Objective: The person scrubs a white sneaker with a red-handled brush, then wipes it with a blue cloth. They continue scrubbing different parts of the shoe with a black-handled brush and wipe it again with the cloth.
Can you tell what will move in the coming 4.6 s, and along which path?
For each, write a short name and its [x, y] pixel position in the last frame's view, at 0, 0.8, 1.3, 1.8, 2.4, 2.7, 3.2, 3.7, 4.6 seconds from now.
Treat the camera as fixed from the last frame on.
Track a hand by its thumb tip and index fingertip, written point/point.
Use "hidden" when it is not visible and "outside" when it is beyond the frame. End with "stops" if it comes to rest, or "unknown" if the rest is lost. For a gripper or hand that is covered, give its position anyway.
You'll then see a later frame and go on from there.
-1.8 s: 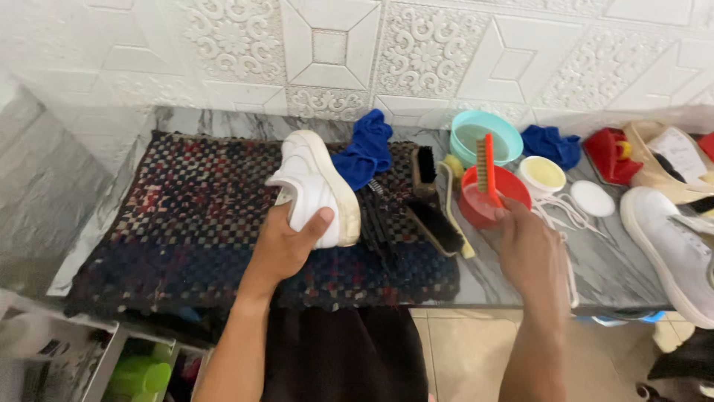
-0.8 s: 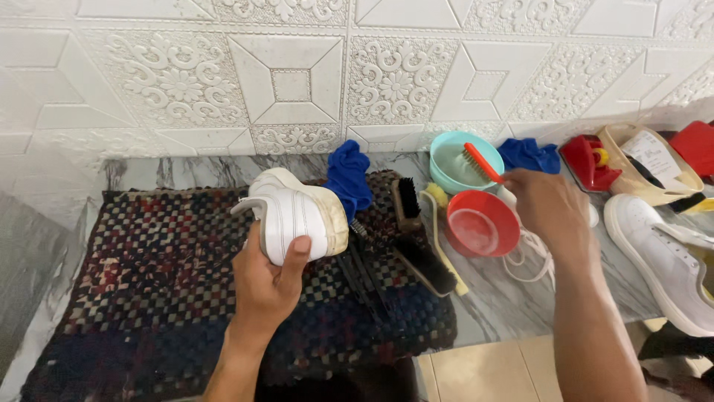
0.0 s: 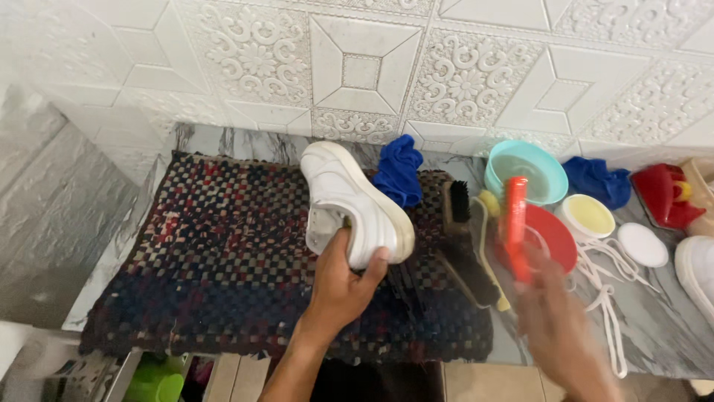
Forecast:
white sneaker: [355, 204] [364, 212] [342, 219] [349, 210] [349, 212] [347, 212] [348, 213] [339, 219] [336, 218]
red-handled brush: [515, 229] [437, 252] [466, 196] [427, 246] [428, 243] [427, 244] [405, 285] [401, 243] [400, 243]
left hand: [383, 259]/[367, 236] [407, 252]/[392, 247] [366, 250]/[343, 267] [382, 259]/[358, 274] [387, 265]/[366, 276] [384, 262]/[357, 284] [387, 266]/[365, 279] [368, 272]/[350, 286] [365, 273]/[347, 289]
right hand: [525, 297]/[528, 259] [443, 316]/[442, 273] [488, 212]/[481, 203] [445, 199]/[458, 223] [444, 192]/[462, 219] [446, 194]/[461, 219] [408, 235]/[431, 257] [397, 194]/[421, 216] [401, 192]/[422, 215]

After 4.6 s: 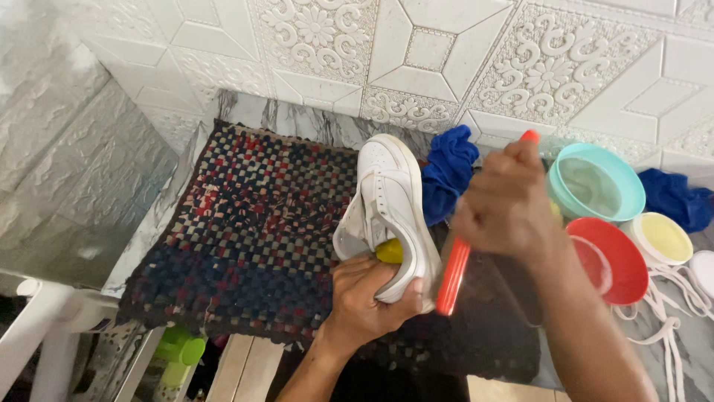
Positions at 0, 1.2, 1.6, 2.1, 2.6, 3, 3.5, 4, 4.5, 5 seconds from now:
white sneaker: [392, 217] [397, 219] [397, 219] [396, 219] [387, 216] [393, 200] [401, 201] [398, 204] stops
red-handled brush: [460, 252] [472, 243] [460, 257] [457, 246] [467, 181] [473, 219] [473, 251] [473, 260] [491, 237] [460, 280]
left hand: [420, 283]/[397, 297] [424, 286]/[400, 298] [426, 287]/[401, 298] [422, 288]/[399, 299] [399, 277]/[384, 283] [411, 236]/[400, 238] [422, 222]/[415, 231] [422, 223]/[416, 229] [421, 233]/[415, 242] [418, 226]/[415, 235]
right hand: [468, 196]/[490, 224] [492, 185]/[513, 216] [461, 201]/[483, 226] [451, 192]/[474, 214] [499, 147]/[523, 181] [480, 280]/[486, 226] [457, 316]/[483, 269] [460, 321]/[482, 277] [475, 300]/[501, 260] [449, 334]/[466, 297]

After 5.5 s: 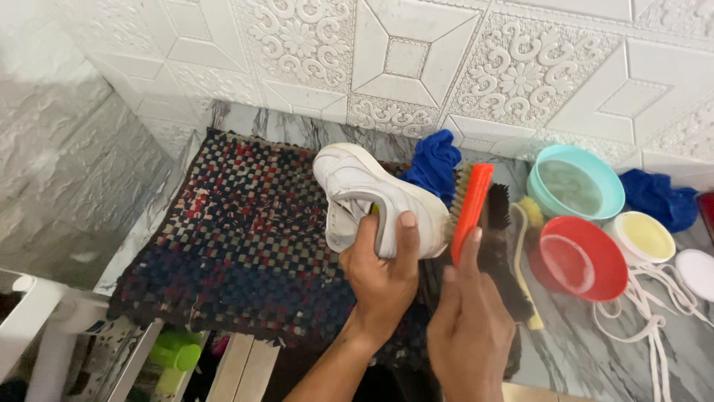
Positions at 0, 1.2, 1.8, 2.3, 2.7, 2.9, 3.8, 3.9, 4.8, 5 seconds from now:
white sneaker: [375, 203] [359, 195] [357, 210] [358, 211] [355, 210] [353, 209] [353, 205] [353, 205] [346, 213] [342, 199]
red-handled brush: [469, 221] [451, 241] [461, 236] [468, 212] [457, 222] [464, 208] [456, 203] [443, 245] [461, 197] [430, 236]
left hand: [408, 225]/[402, 231] [421, 226]/[378, 209] [448, 232]/[414, 228] [444, 231]/[412, 222] [436, 222]/[401, 204] [437, 225]/[402, 208] [427, 220]/[395, 205] [426, 215]/[393, 199] [427, 228]/[395, 208] [411, 200]/[380, 194]
right hand: [454, 283]/[479, 239] [436, 303]/[455, 260] [449, 302]/[464, 261] [456, 277]/[471, 233] [438, 292]/[459, 249] [453, 274]/[467, 229] [439, 280]/[457, 235] [427, 307]/[443, 267] [450, 267]/[463, 218] [414, 300]/[430, 257]

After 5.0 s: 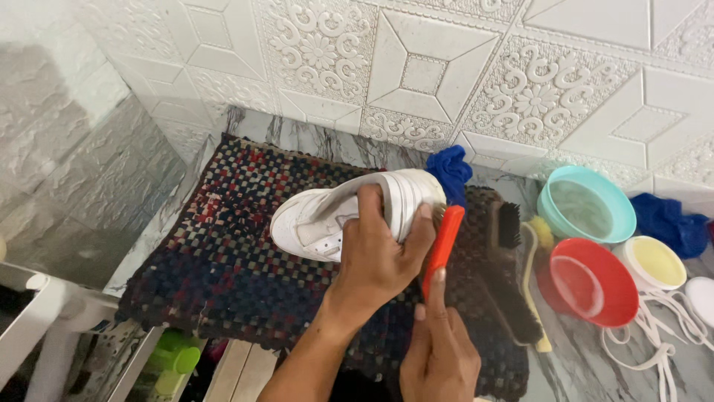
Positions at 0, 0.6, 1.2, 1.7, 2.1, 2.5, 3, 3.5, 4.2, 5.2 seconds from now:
white sneaker: [357, 214] [370, 223] [374, 220] [375, 214] [379, 216] [379, 208] [370, 177] [401, 174] [387, 175] [399, 211]
red-handled brush: [442, 255] [480, 221] [480, 223] [448, 256] [459, 255] [460, 238] [541, 245] [611, 212] [630, 281] [469, 162]
left hand: [427, 219]/[395, 212] [445, 237]/[414, 222] [441, 227]/[407, 212] [432, 212]/[398, 205] [428, 206]/[399, 203] [424, 191]/[393, 192] [395, 165]/[362, 146] [416, 156]/[383, 143] [405, 127]/[397, 101] [443, 173]/[439, 159]
right hand: [423, 319]/[442, 276] [458, 288]/[482, 248] [453, 289]/[477, 251] [414, 315]/[447, 278] [429, 311]/[458, 275] [428, 302]/[458, 266] [519, 296]/[510, 270] [657, 255]/[628, 236] [671, 329]/[649, 307] [459, 229]/[468, 184]

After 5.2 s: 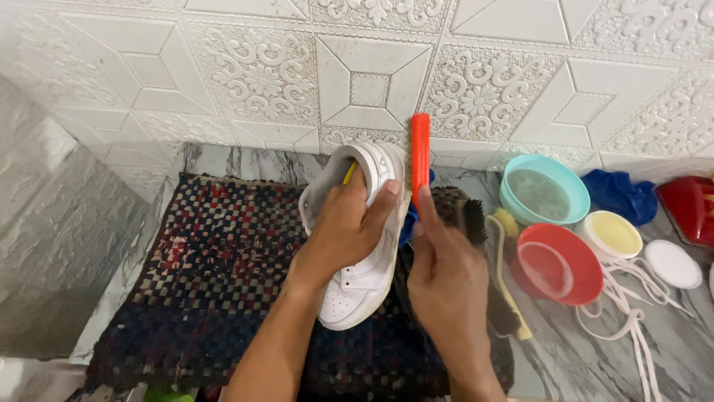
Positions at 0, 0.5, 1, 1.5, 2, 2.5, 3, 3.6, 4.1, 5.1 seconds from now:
white sneaker: [359, 232] [341, 232] [326, 232] [323, 235] [346, 236] [326, 228] [316, 229] [318, 227] [321, 227] [315, 225]
red-handled brush: [421, 173] [408, 190] [384, 238] [379, 250] [420, 207] [392, 214] [376, 189] [379, 246] [379, 236] [379, 193]
left hand: [394, 190]/[391, 175] [370, 193]/[376, 172] [335, 179]/[346, 154] [327, 182]/[341, 153] [377, 204]/[380, 193] [339, 180]/[348, 148] [321, 175]/[335, 149] [322, 169]/[331, 147] [325, 169]/[332, 141] [318, 170]/[334, 142]
right hand: [421, 239]/[423, 195] [408, 265]/[411, 220] [383, 304]/[387, 262] [382, 319]/[383, 274] [433, 278]/[430, 231] [393, 283]/[396, 241] [379, 254]/[380, 210] [387, 313]/[387, 267] [387, 304]/[385, 257] [378, 262]/[382, 215]

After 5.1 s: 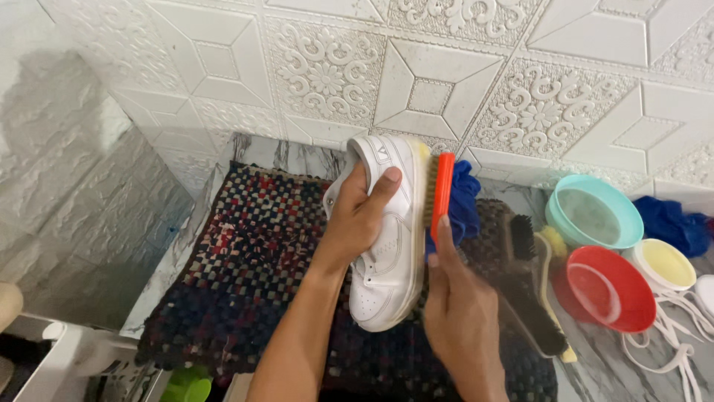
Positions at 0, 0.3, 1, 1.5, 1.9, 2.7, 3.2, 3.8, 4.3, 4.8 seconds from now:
white sneaker: [383, 230] [375, 229] [404, 235] stops
red-handled brush: [441, 203] [426, 279] [463, 219] [477, 205] [459, 245] [479, 206] [482, 203] [454, 253] [450, 255] [456, 250]
left hand: [395, 176]/[406, 150] [372, 165]/[386, 154] [421, 181]/[436, 169] [430, 184]/[445, 180] [431, 183]/[446, 178] [440, 189]/[446, 195] [440, 189]/[454, 183] [439, 187]/[450, 183] stops
right hand: [435, 272]/[442, 225] [440, 340]/[441, 299] [478, 165]/[503, 191] [502, 151]/[523, 176] [464, 199]/[487, 216] [506, 147]/[534, 182] [505, 145]/[532, 175] [452, 210]/[483, 225] [451, 210]/[481, 227] [454, 206]/[484, 221]

